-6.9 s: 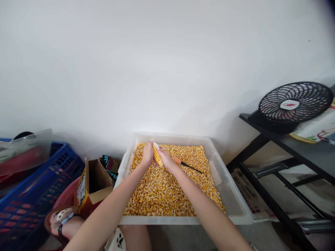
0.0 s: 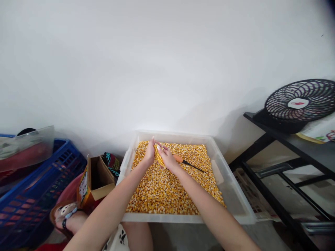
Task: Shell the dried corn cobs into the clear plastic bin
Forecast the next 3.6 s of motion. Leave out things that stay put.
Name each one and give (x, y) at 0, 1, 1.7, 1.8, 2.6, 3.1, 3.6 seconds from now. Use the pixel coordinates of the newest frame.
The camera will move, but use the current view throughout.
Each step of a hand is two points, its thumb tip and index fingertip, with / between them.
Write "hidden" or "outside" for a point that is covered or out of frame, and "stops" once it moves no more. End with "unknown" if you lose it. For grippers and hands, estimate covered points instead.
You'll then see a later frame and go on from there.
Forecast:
dried corn cob: (159, 155) (163, 158) (163, 158) (163, 159) (162, 161) (163, 162) (165, 163)
left hand: (154, 138)/(159, 144) (161, 141)/(170, 147) (159, 139)/(168, 145) (160, 140)/(169, 146) (159, 140)/(168, 146) (158, 140)/(169, 146) (160, 141)/(171, 146)

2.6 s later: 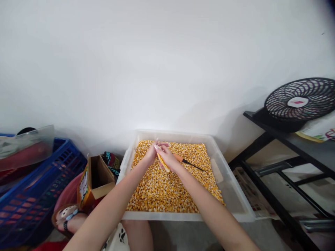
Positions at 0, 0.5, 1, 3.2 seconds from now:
dried corn cob: (162, 160) (163, 161) (165, 162) (155, 149)
left hand: (159, 139)/(168, 145) (158, 140)/(169, 145) (160, 140)/(171, 145) (150, 135)/(151, 142)

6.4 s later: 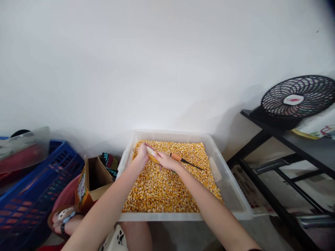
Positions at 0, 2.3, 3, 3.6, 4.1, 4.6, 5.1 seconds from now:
dried corn cob: (152, 153) (165, 145) (163, 143) (165, 145) (167, 146) (169, 149) (169, 150)
right hand: (153, 154)/(150, 155) (164, 142)/(165, 136) (163, 145)/(163, 138) (166, 142)/(164, 140) (170, 140)/(165, 144) stops

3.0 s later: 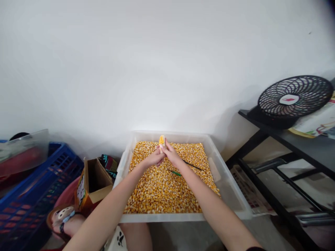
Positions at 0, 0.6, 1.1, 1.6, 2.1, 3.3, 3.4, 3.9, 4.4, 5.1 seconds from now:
dried corn cob: (162, 144) (164, 146) (166, 147) (168, 150) (168, 151) (164, 146) (164, 146) (163, 144) (162, 145) (167, 148)
left hand: (166, 155)/(163, 160) (170, 157)/(171, 159) (173, 159)/(174, 158) (172, 162)/(175, 159) (170, 163)/(175, 160) (171, 157)/(169, 158) (171, 156)/(169, 158) (169, 155)/(168, 156) (168, 154)/(169, 154) (171, 160)/(174, 160)
right hand: (162, 146)/(162, 139) (165, 143)/(163, 141) (169, 141)/(164, 145) (172, 140)/(167, 144) (172, 140)/(167, 145) (165, 142)/(165, 136) (166, 141)/(165, 136) (166, 142)/(163, 137) (163, 145)/(161, 141) (170, 141)/(165, 147)

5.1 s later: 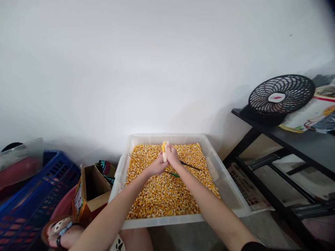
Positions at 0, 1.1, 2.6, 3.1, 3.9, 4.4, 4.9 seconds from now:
dried corn cob: (164, 151) (162, 150) (162, 150) (165, 154) (165, 151) (151, 152) (152, 165)
left hand: (169, 162)/(171, 163) (166, 161)/(168, 159) (166, 162)/(166, 158) (167, 164)/(166, 161) (169, 158)/(167, 153) (145, 144)/(147, 147) (156, 153)/(155, 156)
right hand: (167, 143)/(163, 149) (160, 149)/(162, 141) (160, 146)/(160, 147) (164, 145)/(164, 150) (168, 141)/(165, 145) (167, 157)/(170, 157) (171, 158)/(174, 156)

